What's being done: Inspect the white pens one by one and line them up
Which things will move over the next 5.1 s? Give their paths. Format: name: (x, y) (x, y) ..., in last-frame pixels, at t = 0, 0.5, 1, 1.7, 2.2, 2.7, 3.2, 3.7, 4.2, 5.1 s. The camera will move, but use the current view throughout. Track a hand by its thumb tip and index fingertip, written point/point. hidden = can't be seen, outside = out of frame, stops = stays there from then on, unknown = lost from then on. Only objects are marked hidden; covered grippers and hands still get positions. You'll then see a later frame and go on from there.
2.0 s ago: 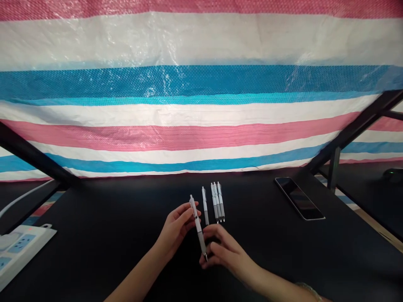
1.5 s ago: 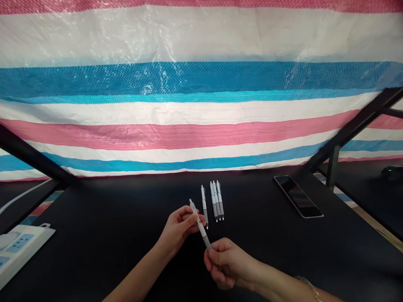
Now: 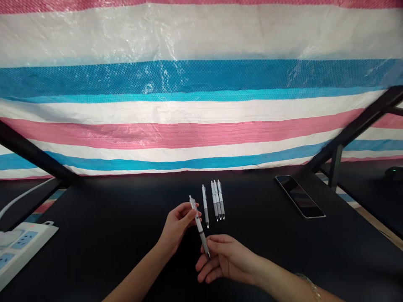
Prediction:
left hand: (197, 210)/(199, 206) (197, 209)/(198, 205) (196, 208)/(197, 205) (181, 197)/(182, 195) (199, 212)/(197, 214) (197, 209)/(197, 213) (196, 210)/(196, 212) (197, 210)/(196, 214) (197, 209)/(198, 212) (196, 210)/(192, 195)
right hand: (208, 241)/(204, 248) (208, 243)/(204, 249) (206, 252)/(202, 255) (208, 268)/(208, 258) (207, 255)/(211, 251) (209, 237)/(204, 252) (208, 246)/(206, 253) (210, 238)/(201, 249) (208, 243)/(204, 247) (212, 237)/(198, 246)

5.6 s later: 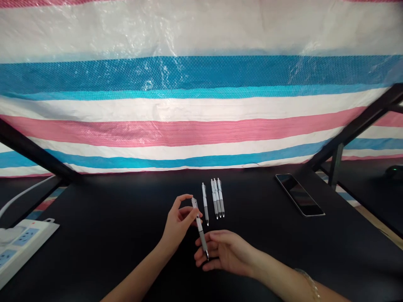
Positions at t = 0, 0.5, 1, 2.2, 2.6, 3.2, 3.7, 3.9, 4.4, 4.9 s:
white pen with gray grip: (200, 228) (202, 229) (199, 225) (202, 205) (203, 204) stops
white pen with gray grip: (215, 199) (215, 199) (215, 199) (215, 199) (215, 199) (215, 203) (217, 199) (200, 213) (202, 224) (201, 221)
left hand: (198, 209)/(192, 197) (198, 209)/(192, 199) (195, 206)/(190, 196) (203, 191)/(199, 180) (209, 229)/(216, 213) (207, 223)/(214, 217) (204, 215)/(206, 203) (193, 202)/(197, 200) (198, 208)/(200, 206) (195, 204)/(197, 202)
right hand: (212, 234)/(198, 245) (213, 233)/(198, 247) (213, 240)/(199, 250) (221, 236)/(212, 250) (222, 225)/(210, 218) (216, 226)/(212, 226) (233, 213)/(236, 214) (213, 235)/(219, 233) (207, 242)/(200, 259) (209, 233)/(204, 244)

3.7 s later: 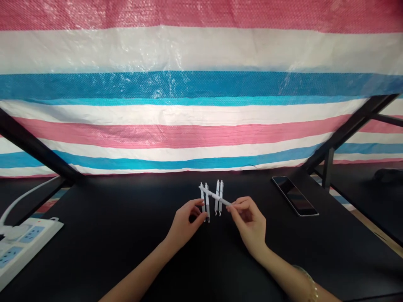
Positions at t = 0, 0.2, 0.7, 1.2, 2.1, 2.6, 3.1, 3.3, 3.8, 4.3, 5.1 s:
white pen with gray grip: (217, 197) (201, 211) (202, 221) (202, 219) (201, 218) (201, 219) (196, 217) (194, 215) (200, 220) (200, 219) (199, 216)
left hand: (205, 213)/(206, 201) (194, 200)/(197, 199) (199, 206)/(201, 205) (196, 202)/(198, 201) (195, 203)/(196, 201) (195, 202)/(196, 201) (186, 195)/(187, 194) (181, 191)/(182, 190) (195, 203)/(195, 205) stops
right hand: (232, 210)/(234, 211) (213, 230)/(218, 229) (207, 237)/(201, 253) (209, 229)/(204, 240) (209, 231)/(205, 240) (210, 231)/(205, 239) (207, 243)/(212, 241) (207, 244)/(212, 242) (206, 241)/(212, 240) (210, 226)/(206, 240) (209, 233)/(208, 237)

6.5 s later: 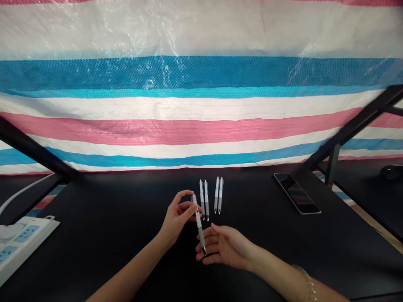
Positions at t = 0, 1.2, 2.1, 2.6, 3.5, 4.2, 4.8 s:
white pen with gray grip: (199, 224) (197, 220) (198, 219) (197, 201) stops
white pen with gray grip: (217, 195) (217, 195) (217, 195) (217, 195) (216, 198) (199, 222) (200, 228)
left hand: (197, 206)/(194, 194) (196, 203)/(192, 192) (194, 200)/(190, 191) (201, 187)/(196, 179) (196, 214)/(194, 206) (191, 207)/(190, 199) (193, 211)/(194, 209)
right hand: (213, 222)/(201, 240) (212, 227)/(201, 239) (211, 229)/(200, 241) (210, 236)/(210, 250) (218, 219)/(211, 221) (210, 235)/(215, 234) (204, 249)/(211, 268)

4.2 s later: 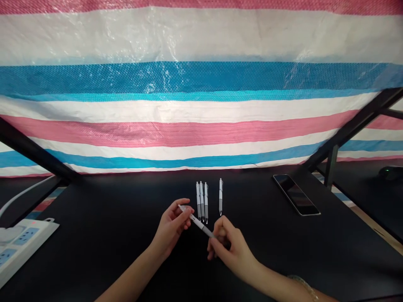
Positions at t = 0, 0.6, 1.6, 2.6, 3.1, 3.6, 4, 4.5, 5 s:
white pen with gray grip: (199, 224) (199, 230) (198, 229) (198, 226) (198, 225) (190, 223) (192, 222) (197, 227) (194, 224)
left hand: (191, 209)/(190, 201) (193, 212)/(193, 211) (189, 210)/(190, 209) (187, 208)/(189, 206) (186, 207)/(188, 205) (170, 197)/(173, 196) (173, 199)/(175, 199) (189, 213)/(191, 213) (185, 211)/(187, 212)
right hand: (210, 236)/(214, 235) (204, 251)/(211, 271) (208, 236)/(203, 256) (208, 233)/(207, 247) (209, 237)/(206, 250) (209, 254)/(212, 246) (208, 251)/(212, 244) (207, 238)/(208, 249) (208, 233)/(206, 246)

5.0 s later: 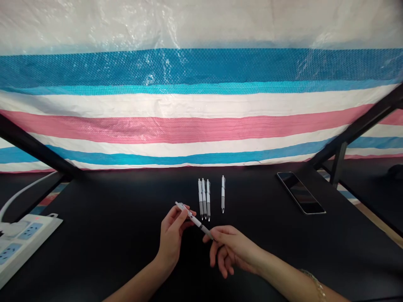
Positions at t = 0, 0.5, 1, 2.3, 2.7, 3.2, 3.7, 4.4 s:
white pen with gray grip: (196, 221) (196, 220) (196, 221) (200, 230) (201, 230) (199, 226) (199, 220) (195, 198)
left hand: (187, 209)/(190, 210) (186, 208)/(189, 208) (187, 208)/(189, 209) (198, 211)/(193, 199) (198, 210)/(193, 199) (195, 208)/(189, 196) (196, 202)/(190, 191) (197, 184)/(194, 173)

